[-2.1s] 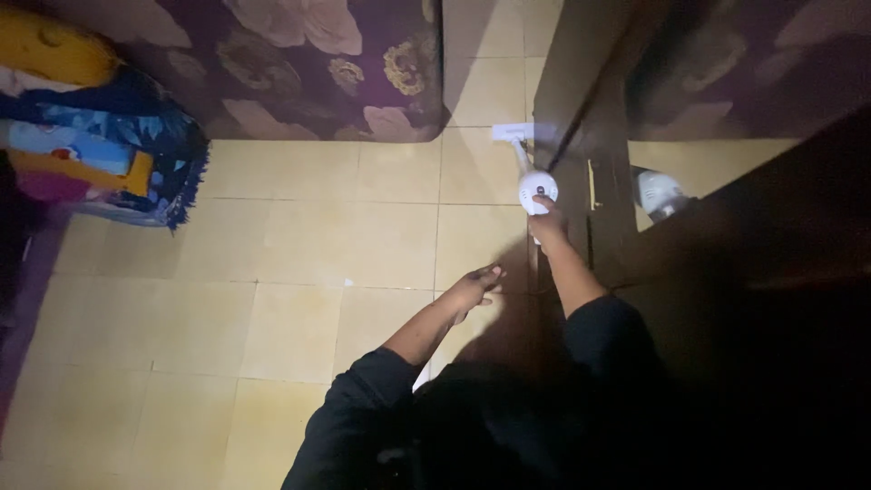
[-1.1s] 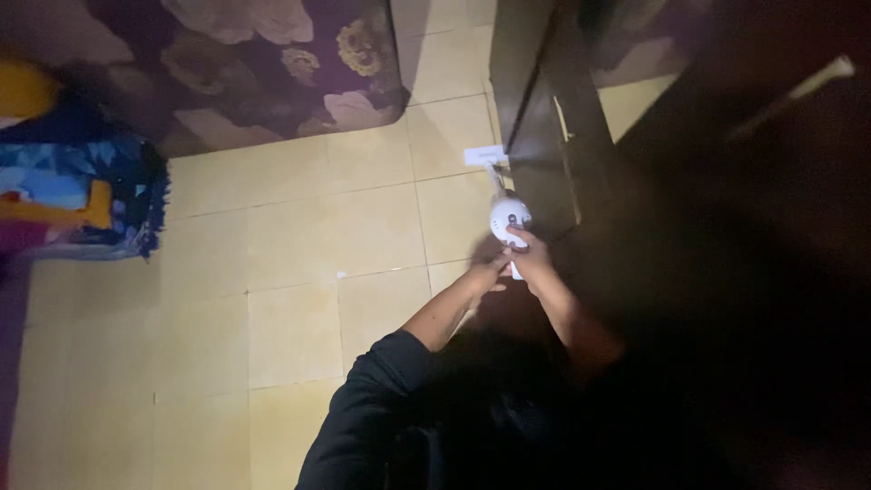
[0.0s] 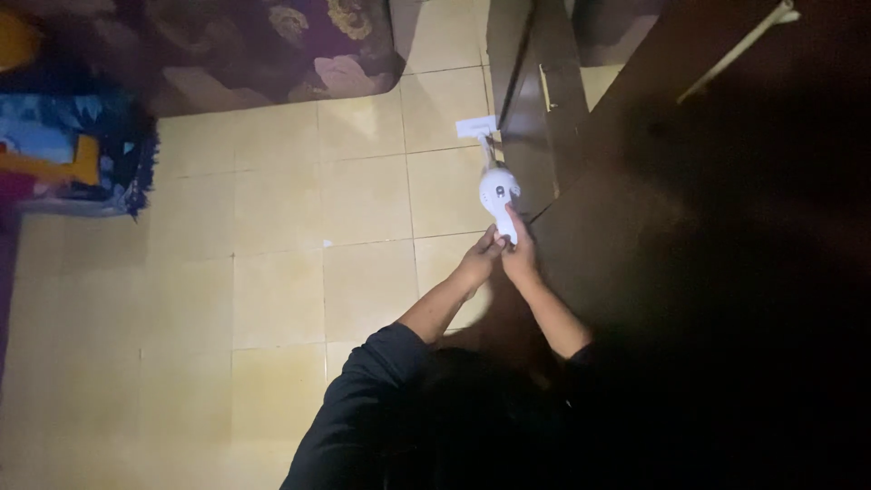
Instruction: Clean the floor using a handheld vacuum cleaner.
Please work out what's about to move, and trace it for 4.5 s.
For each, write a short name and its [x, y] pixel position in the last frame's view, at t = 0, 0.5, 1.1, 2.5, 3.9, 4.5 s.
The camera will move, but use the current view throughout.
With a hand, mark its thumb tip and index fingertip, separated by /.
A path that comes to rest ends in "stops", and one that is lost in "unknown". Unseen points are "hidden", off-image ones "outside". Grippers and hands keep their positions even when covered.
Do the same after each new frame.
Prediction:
white handheld stick vacuum cleaner: [497, 181] [500, 173] [494, 246] [494, 188] [494, 310] [470, 205]
left hand: [502, 240]/[494, 227] [489, 255]/[487, 246] [497, 290]/[504, 283] [485, 255]/[493, 256] [521, 346]/[528, 349] [473, 258]/[482, 253]
right hand: [505, 234]/[507, 206] [505, 227]/[513, 199] [497, 294]/[510, 267] [500, 230]/[505, 195] [514, 368]/[518, 317] [481, 250]/[486, 215]

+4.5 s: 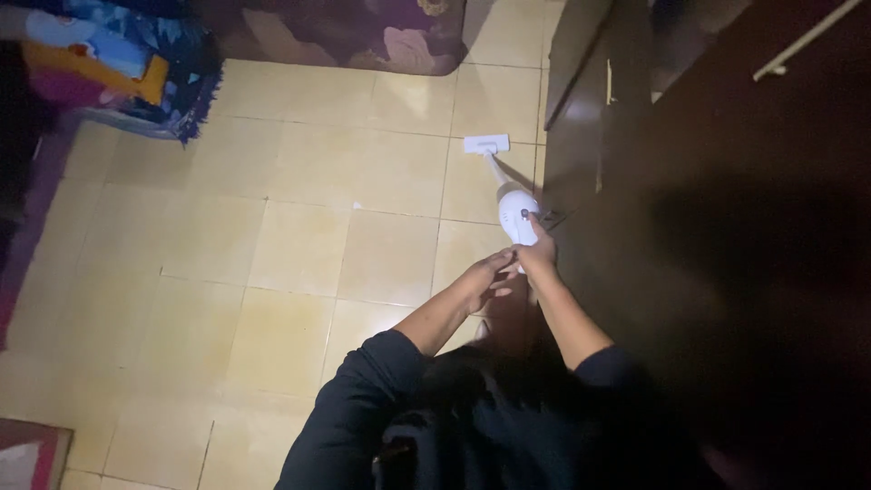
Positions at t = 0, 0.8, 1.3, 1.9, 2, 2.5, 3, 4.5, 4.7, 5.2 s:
white handheld stick vacuum cleaner: [514, 201] [509, 222] [504, 288] [471, 261] [467, 244] [456, 194] [459, 220] [421, 237] [412, 216] [409, 202]
left hand: [509, 255]/[518, 252] [508, 270]/[516, 270] [525, 330]/[532, 336] [487, 314]/[499, 313] [480, 297]/[490, 294] [460, 249]/[468, 245] [468, 258]/[481, 264] [440, 283]/[452, 282] [426, 273]/[436, 267] [422, 263]/[429, 263]
right hand: [517, 248]/[528, 215] [513, 266]/[525, 232] [517, 348]/[528, 303] [481, 309]/[488, 272] [480, 287]/[484, 253] [463, 240]/[466, 201] [468, 261]/[473, 227] [439, 275]/[435, 246] [426, 265]/[423, 226] [431, 244]/[421, 206]

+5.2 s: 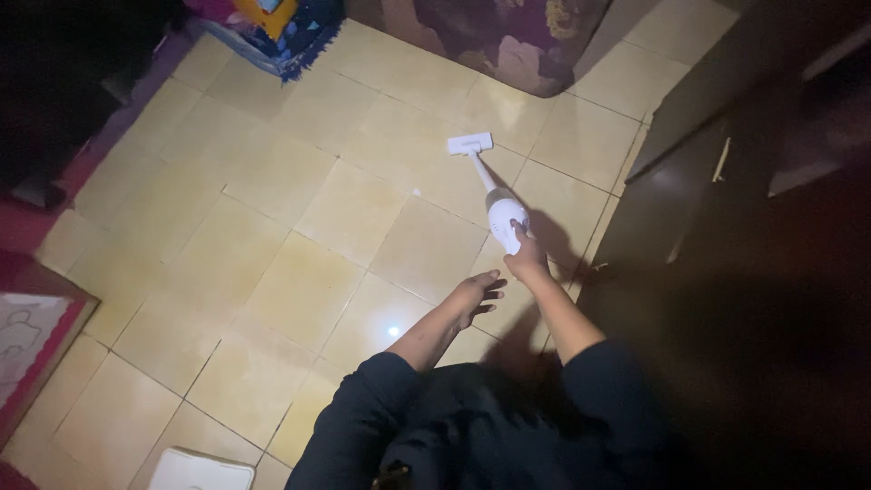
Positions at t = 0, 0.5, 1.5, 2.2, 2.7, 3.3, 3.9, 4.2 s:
white handheld stick vacuum cleaner: [504, 208] [496, 272] [520, 209] [533, 165] [546, 214] [556, 250] [508, 170] [496, 150]
left hand: [496, 271]/[501, 274] [508, 308]/[512, 324] [514, 258]/[519, 250] [513, 231]/[514, 229] [545, 258]/[555, 263] [574, 305]/[584, 304] [516, 234]/[519, 230] [491, 226]/[494, 223]
right hand: [509, 257]/[513, 216] [493, 345]/[506, 300] [516, 263]/[526, 233] [527, 215]/[537, 186] [552, 267]/[563, 232] [571, 309]/[584, 267] [519, 222]/[525, 184] [503, 202]/[512, 166]

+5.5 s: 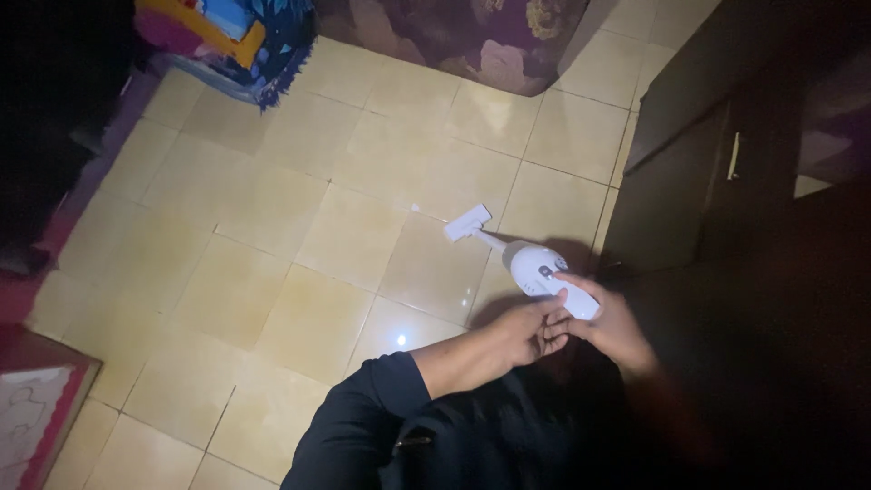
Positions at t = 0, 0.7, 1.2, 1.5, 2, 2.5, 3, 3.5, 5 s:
white handheld stick vacuum cleaner: [525, 261] [460, 190] [439, 169] [460, 200] [512, 250] [518, 228] [462, 183] [441, 182] [463, 207]
left hand: [562, 294]/[564, 305] [481, 233]/[491, 235] [456, 229]/[452, 225] [483, 237]/[493, 240] [550, 276]/[557, 281] [562, 256]/[567, 258] [490, 224]/[500, 219] [467, 229]/[475, 224] [517, 244]/[524, 234]
right hand: [566, 329]/[555, 282] [480, 231]/[477, 201] [462, 223]/[456, 185] [485, 252]/[480, 213] [554, 294]/[553, 258] [575, 271]/[561, 239] [499, 219]/[490, 191] [469, 222]/[462, 187] [514, 243]/[499, 213]

